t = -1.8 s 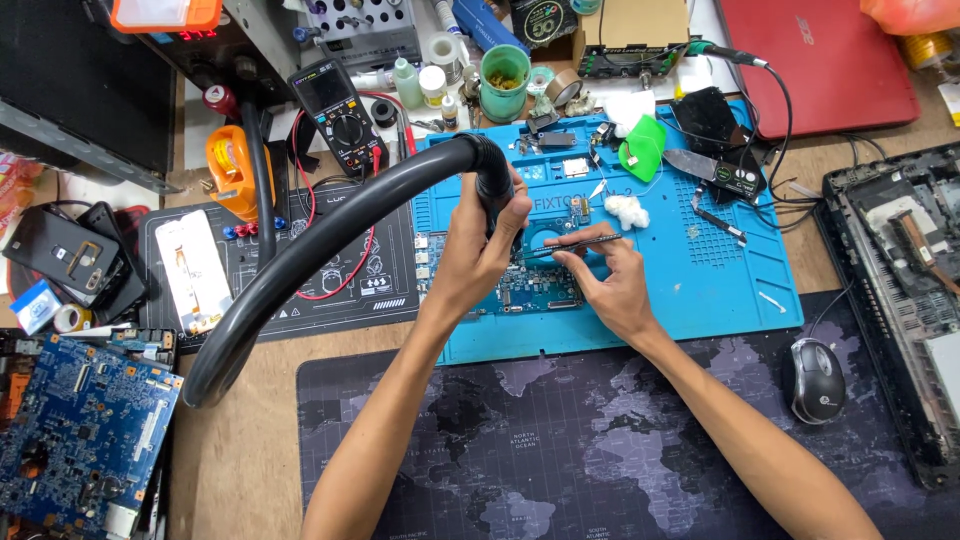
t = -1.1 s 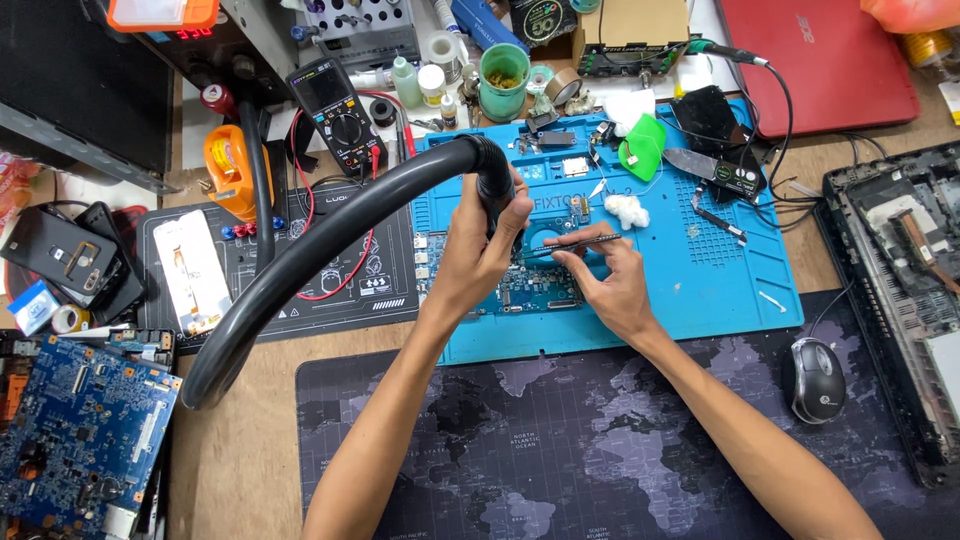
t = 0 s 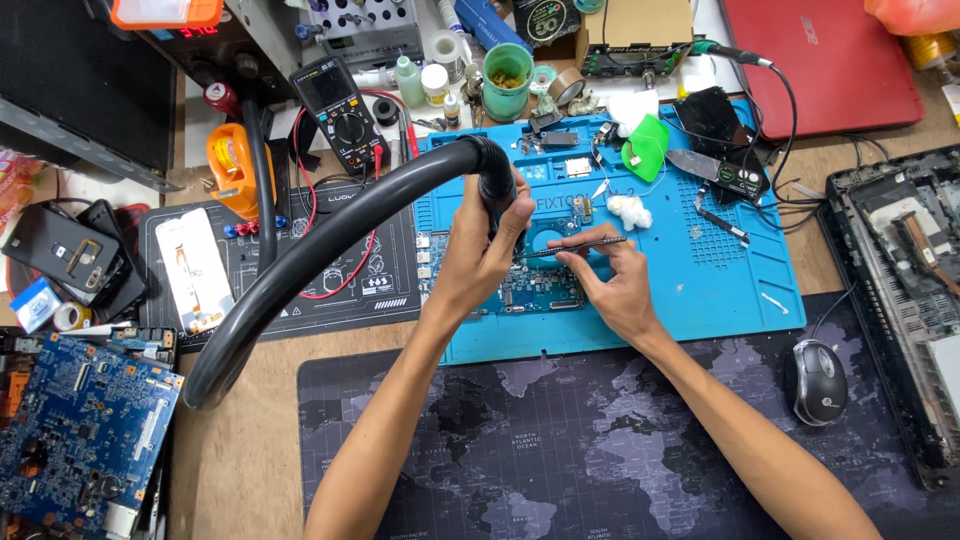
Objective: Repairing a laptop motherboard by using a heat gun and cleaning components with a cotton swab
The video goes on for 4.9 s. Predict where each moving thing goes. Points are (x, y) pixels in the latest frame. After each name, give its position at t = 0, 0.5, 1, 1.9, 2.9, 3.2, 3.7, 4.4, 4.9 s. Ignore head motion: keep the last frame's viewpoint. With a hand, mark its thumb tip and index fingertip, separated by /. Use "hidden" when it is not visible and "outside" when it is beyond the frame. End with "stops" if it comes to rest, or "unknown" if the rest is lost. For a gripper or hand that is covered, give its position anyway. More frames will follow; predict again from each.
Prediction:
black hot air gun with hose: (498, 192) (499, 192) (498, 192) (497, 192) (475, 157) (476, 104) (475, 111) (478, 174) (496, 182)
metal tweezers: (579, 246) (579, 246) (577, 244) (579, 246) (597, 162) (582, 143) (581, 144) (582, 231) (580, 236)
left hand: (528, 202)/(528, 185) (530, 202)/(529, 187) (528, 201)/(528, 187) (528, 203)/(528, 186) (490, 141)/(494, 127) (503, 98)/(499, 88) (499, 102)/(495, 91) (497, 162)/(498, 146) (527, 187)/(526, 173)
right hand: (556, 252)/(559, 244) (556, 253)/(558, 244) (555, 254)/(557, 243) (556, 253)/(558, 244) (578, 170)/(584, 158) (570, 150)/(573, 140) (567, 150)/(570, 143) (566, 237)/(566, 229) (559, 244)/(561, 235)

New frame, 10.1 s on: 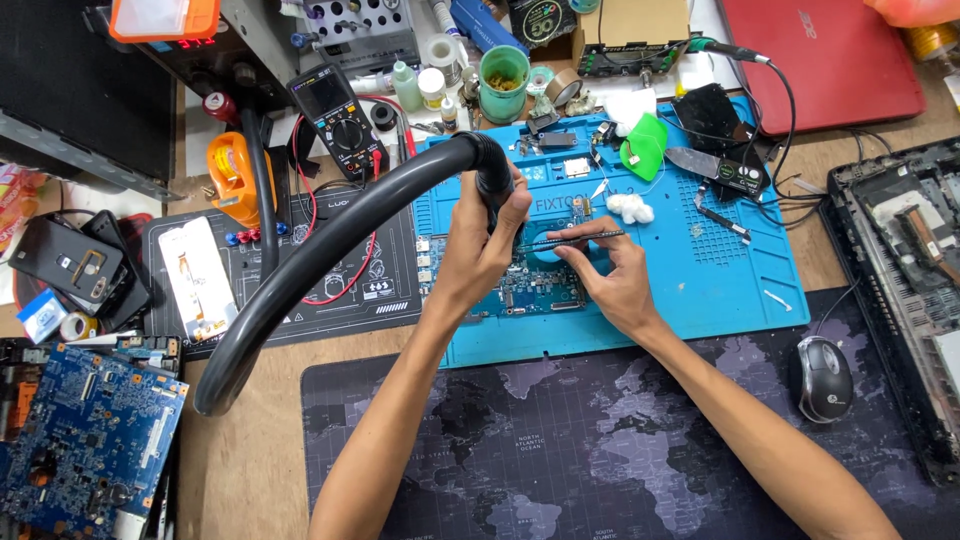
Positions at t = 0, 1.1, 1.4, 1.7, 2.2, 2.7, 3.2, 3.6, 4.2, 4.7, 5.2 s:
black hot air gun with hose: (495, 186) (496, 188) (496, 189) (490, 188) (440, 213) (428, 233) (341, 257) (229, 258) (59, 267) (1, 226) (46, 91)
metal tweezers: (578, 239) (575, 242) (576, 242) (584, 233) (607, 238) (603, 267) stops
left hand: (524, 194)/(525, 177) (526, 195)/(525, 178) (527, 198)/(526, 180) (522, 196)/(521, 180) (450, 198)/(466, 192) (434, 226)/(440, 187) (338, 288)/(295, 217) (233, 352)/(197, 324) (110, 318)/(58, 313) (70, 279)/(71, 289) (103, 141)/(107, 159)
right hand: (556, 246)/(558, 237) (553, 249)/(555, 242) (554, 248)/(556, 239) (561, 241)/(563, 232) (593, 246)/(589, 228) (534, 305)/(529, 296) (353, 253)/(329, 265) (240, 264)/(252, 263) (272, 423)/(246, 401) (348, 381)/(343, 376) (323, 386)/(327, 372)

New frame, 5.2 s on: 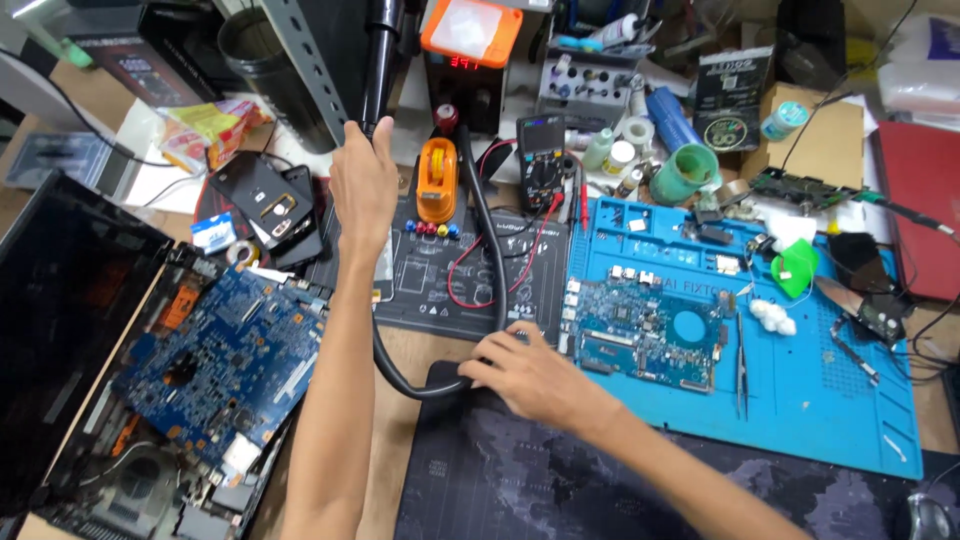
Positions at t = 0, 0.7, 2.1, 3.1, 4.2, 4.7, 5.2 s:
black hot air gun with hose: (378, 72) (401, 58) (507, 97) stops
white cotton wad: (773, 316) (773, 316) (773, 316) (773, 316) (696, 324) (645, 320) (647, 315)
left hand: (385, 119)/(361, 131) (410, 95)/(400, 120) (652, 276)/(643, 254) (728, 305)/(726, 283) (623, 304)/(619, 284) (610, 298)/(609, 284) (616, 305)/(607, 288)
right hand: (470, 385)/(473, 373) (468, 359)/(448, 351) (656, 342)/(649, 339) (826, 318)/(815, 309) (728, 334)/(719, 325) (657, 328)/(657, 331) (671, 319)/(663, 320)

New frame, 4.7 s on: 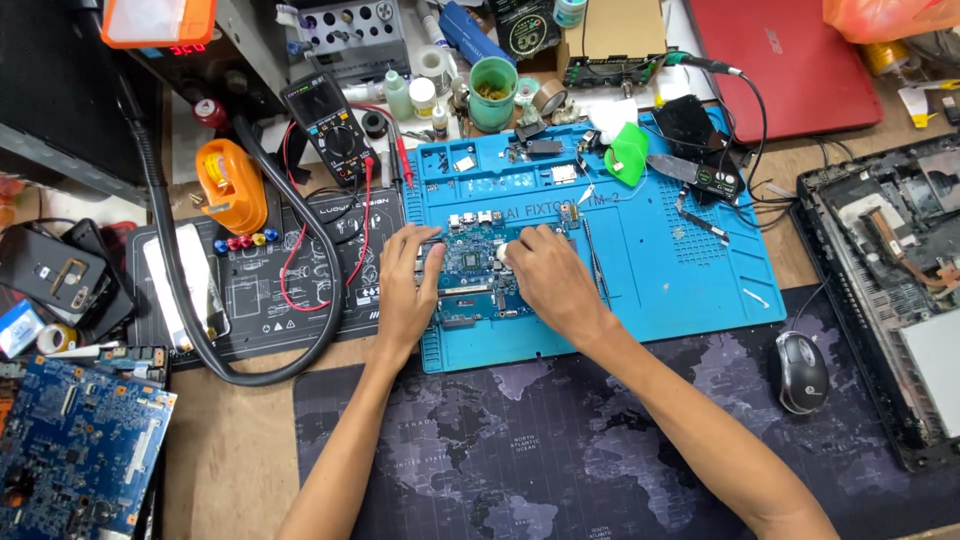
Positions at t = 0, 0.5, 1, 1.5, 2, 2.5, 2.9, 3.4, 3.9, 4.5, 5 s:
white cotton wad: (506, 253) (507, 248) (502, 244) (510, 254) (509, 262) (511, 264) (512, 250) (514, 236) (509, 229) (510, 265) (512, 236)
left hand: (440, 249)/(443, 234) (450, 254)/(445, 238) stops
right hand: (511, 259)/(514, 262) (522, 246)/(518, 249) (506, 254)/(508, 255) (518, 262)/(516, 266) (515, 272)/(513, 274) (520, 274)/(518, 275) (510, 251)/(505, 245) (518, 245)/(518, 245) (512, 237)/(513, 240) (513, 272)/(521, 276) (512, 243)/(517, 247)

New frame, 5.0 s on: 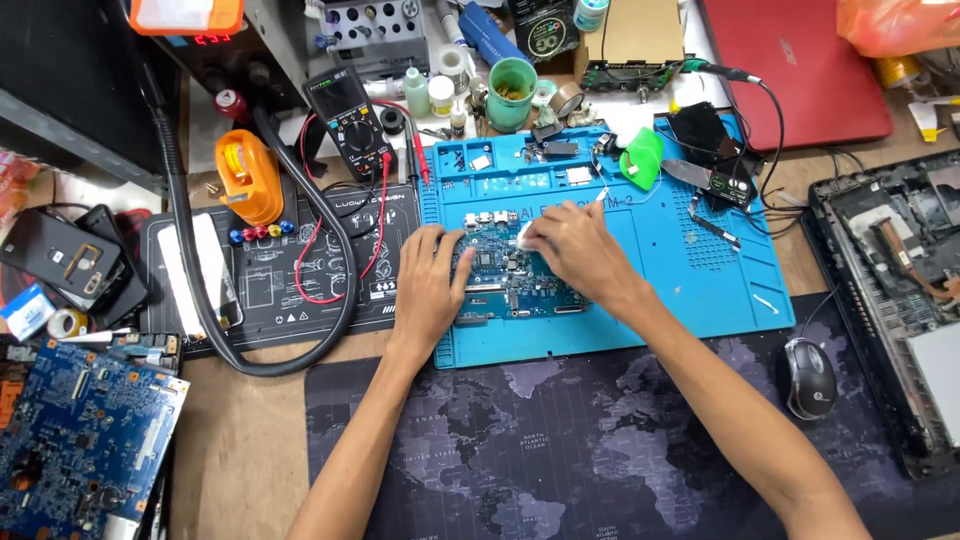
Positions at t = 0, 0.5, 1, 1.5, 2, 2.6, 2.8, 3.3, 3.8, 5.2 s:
white cotton wad: (525, 235) (520, 253) (482, 263) (502, 252) (480, 256) (518, 244) (519, 248) (512, 251) (523, 251) (624, 213)
right hand: (526, 242)/(530, 247) (523, 259)/(531, 264) (486, 270)/(491, 274) (505, 253)/(505, 255) (482, 258)/(485, 264) (522, 246)/(526, 250) (523, 256)/(529, 258) (516, 256)/(519, 257) (531, 255)/(531, 258) (608, 296)/(613, 269)

